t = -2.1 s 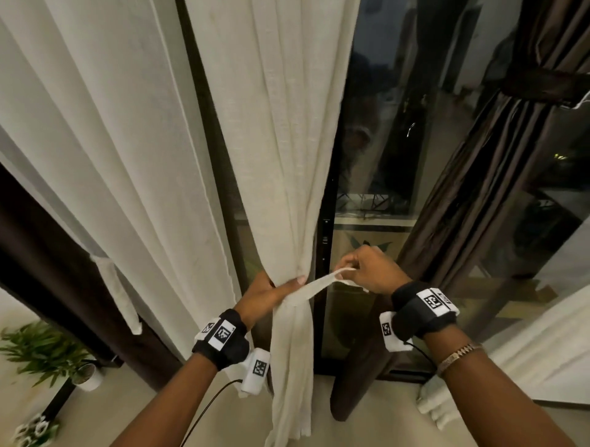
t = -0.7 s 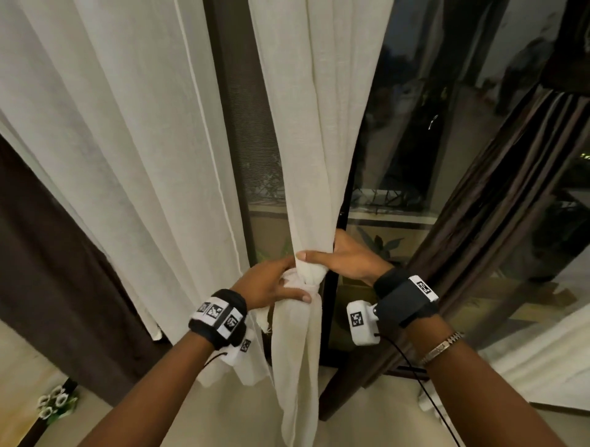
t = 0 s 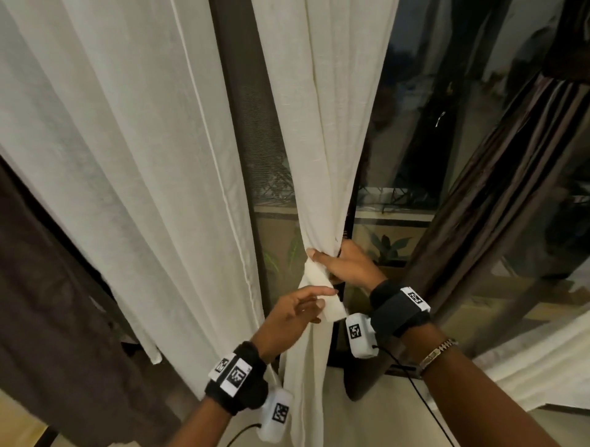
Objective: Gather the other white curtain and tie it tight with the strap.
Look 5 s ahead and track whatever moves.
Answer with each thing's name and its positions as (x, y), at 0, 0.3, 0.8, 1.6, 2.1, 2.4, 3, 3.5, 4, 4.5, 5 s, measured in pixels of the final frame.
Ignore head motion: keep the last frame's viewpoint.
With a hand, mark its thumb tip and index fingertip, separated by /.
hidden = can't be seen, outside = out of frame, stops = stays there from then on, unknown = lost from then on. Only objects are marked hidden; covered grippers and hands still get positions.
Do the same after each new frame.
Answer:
white curtain: (324, 175) (311, 175) (316, 176) (316, 167) (322, 168) (325, 168) (325, 169) (332, 175) (329, 175) (308, 171) (326, 176)
white curtain strap: (323, 290) (318, 285) (330, 298) (327, 265) (327, 276) (328, 294) (320, 301) (327, 296) (320, 276) (314, 273) (323, 288)
left hand: (320, 301)/(333, 294) (327, 299)/(336, 298) (307, 307)/(306, 302) (332, 286)/(318, 262) (317, 289)/(330, 290) (328, 308)/(337, 309) (325, 312)/(319, 284) (323, 301)/(308, 288) (307, 278)/(298, 271) (303, 288)/(301, 290) (312, 293)/(311, 292)
right hand: (309, 249)/(316, 244) (298, 281)/(307, 258) (320, 301)/(315, 262) (315, 245)/(324, 191) (345, 264)/(334, 258) (325, 269)/(321, 265) (306, 284)/(302, 277) (318, 269)/(310, 269) (315, 288)/(308, 261) (306, 278)/(312, 265) (311, 304)/(304, 272)

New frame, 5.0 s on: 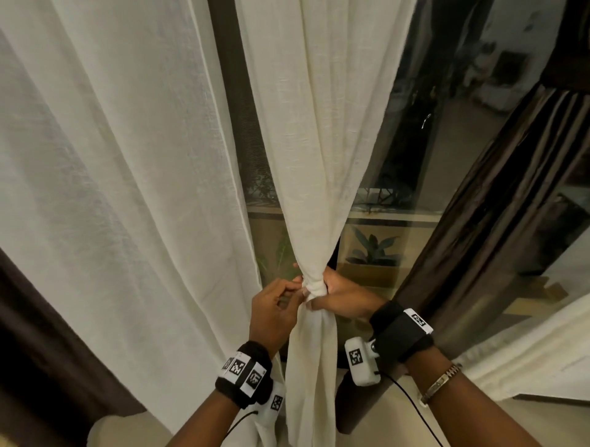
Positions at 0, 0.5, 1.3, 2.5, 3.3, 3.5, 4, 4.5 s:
white curtain: (316, 175) (318, 174) (308, 175) (300, 174) (302, 166) (305, 167) (287, 107) (287, 107)
white curtain strap: (313, 288) (313, 267) (306, 267) (299, 266) (297, 259) (300, 260) (298, 240) (298, 240)
left hand: (303, 293)/(301, 292) (296, 271)/(294, 273) (295, 274)/(291, 277) (303, 287)/(302, 272) (295, 267)/(292, 255) (291, 267)/(295, 259) (273, 270)/(267, 247) (152, 198)/(114, 181)
right hand: (302, 304)/(295, 272) (302, 271)/(324, 233) (308, 271)/(302, 258) (300, 271)/(300, 263) (300, 272)/(297, 251) (299, 273)/(298, 258) (281, 271)/(291, 264) (214, 193)/(238, 178)

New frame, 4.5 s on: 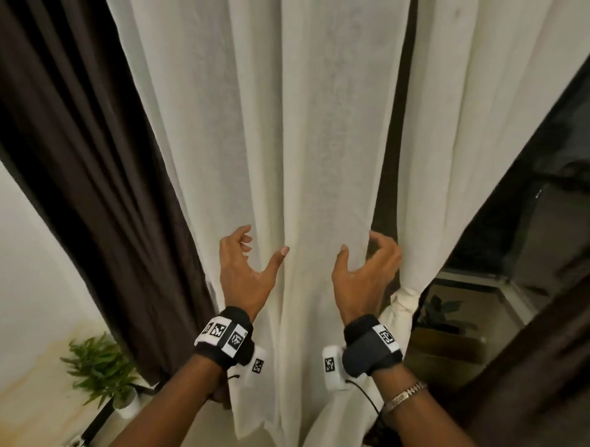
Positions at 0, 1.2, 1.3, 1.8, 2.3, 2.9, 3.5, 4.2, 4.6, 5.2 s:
white curtain: (286, 184) (248, 163) (242, 168) (248, 154) (227, 148) (252, 141) (267, 171) (267, 208) (252, 211) (237, 221)
white curtain strap: hidden hidden hidden hidden (179, 353) (179, 353) (179, 353) (179, 353) (221, 338) (245, 369)
left hand: (284, 248)/(251, 229) (272, 238)/(269, 234) (298, 272)/(303, 256) (225, 227)/(227, 225) (248, 238)/(250, 219) (208, 213)/(203, 219) (240, 293)/(245, 272) (256, 273)/(256, 264) (246, 280)/(242, 287) (227, 292)/(219, 297)
right hand: (341, 249)/(370, 236) (281, 222)/(304, 203) (272, 228)/(296, 207) (296, 226)/(298, 220) (244, 218)/(260, 208) (285, 230)/(288, 222) (273, 219)/(278, 216) (252, 263)/(265, 256) (221, 339)/(241, 353) (253, 356)/(254, 354)

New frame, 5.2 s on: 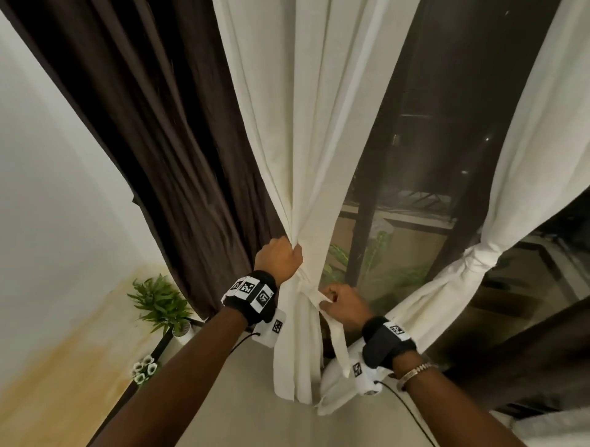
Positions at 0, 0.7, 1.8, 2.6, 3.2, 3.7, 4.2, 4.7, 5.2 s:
white curtain: (309, 170) (339, 190) (311, 190) (329, 185) (322, 180) (309, 182) (311, 182) (335, 184) (313, 184)
white curtain strap: (330, 318) (327, 306) (311, 306) (329, 294) (346, 295) (342, 291) (352, 259) (342, 286) (329, 282)
left hand: (297, 243)/(286, 248) (327, 302)/(320, 271) (300, 274)/(289, 268) (344, 324)/(341, 319) (338, 315)/(344, 294) (324, 258)/(312, 254) (333, 268)/(329, 262) (338, 274)/(341, 261) (326, 267)/(326, 251)
right hand: (322, 304)/(321, 302) (336, 247)/(328, 250) (298, 302)/(302, 259) (317, 271)/(311, 259) (321, 276)/(323, 262) (323, 280)/(316, 285) (361, 252)/(356, 254) (324, 253)/(327, 233) (313, 267)/(309, 249)

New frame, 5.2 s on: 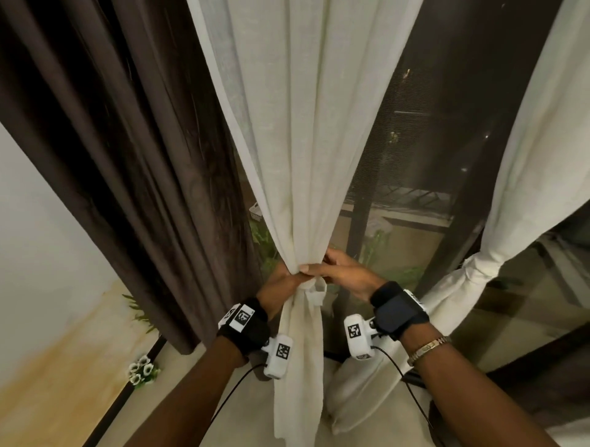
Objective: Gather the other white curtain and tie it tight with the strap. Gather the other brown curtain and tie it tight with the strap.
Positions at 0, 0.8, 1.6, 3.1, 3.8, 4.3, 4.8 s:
white curtain: (302, 184) (328, 183) (312, 190) (307, 184) (317, 177) (278, 86) (278, 86)
white curtain strap: (313, 288) (307, 274) (312, 276) (308, 275) (314, 265) (319, 241) (319, 241)
left hand: (316, 270)/(316, 253) (291, 282)/(293, 277) (304, 290)/(302, 278) (292, 279)/(281, 270) (313, 273)/(306, 263) (247, 260)/(250, 247) (177, 173)/(160, 162)
right hand: (302, 269)/(299, 251) (309, 240)/(314, 240) (307, 293)/(315, 252) (318, 279)/(316, 261) (315, 276)/(320, 262) (270, 265)/(286, 273) (192, 167)/(237, 147)

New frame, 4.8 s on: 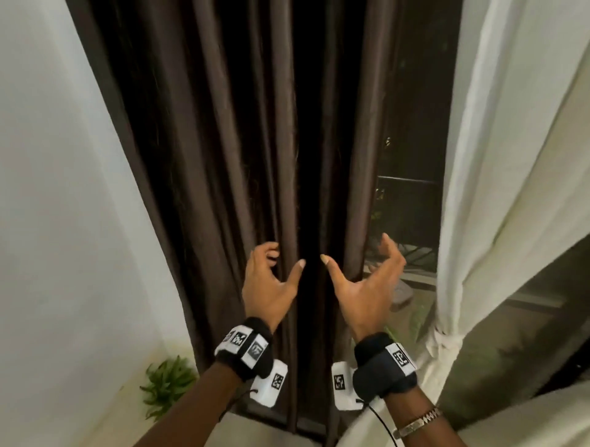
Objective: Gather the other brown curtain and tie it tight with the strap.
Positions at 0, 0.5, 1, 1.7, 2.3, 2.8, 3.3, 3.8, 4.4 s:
dark brown curtain: (263, 194) (242, 158) (253, 155) (231, 142) (223, 151) (217, 128) (237, 172) (224, 195) (250, 246)
left hand: (299, 262)/(278, 248) (297, 272)/(301, 258) (241, 223)/(205, 211) (219, 203)/(213, 199) (168, 207)/(118, 196) (201, 219)/(206, 208) (187, 234)/(188, 223) (242, 238)/(238, 221) (225, 340)/(231, 327)
right hand: (330, 259)/(384, 238) (305, 236)/(323, 226) (328, 237)/(336, 236) (281, 231)/(301, 210) (267, 222)/(270, 215) (213, 214)/(214, 208) (230, 213)/(239, 200) (222, 269)/(212, 242) (254, 289)/(255, 268)

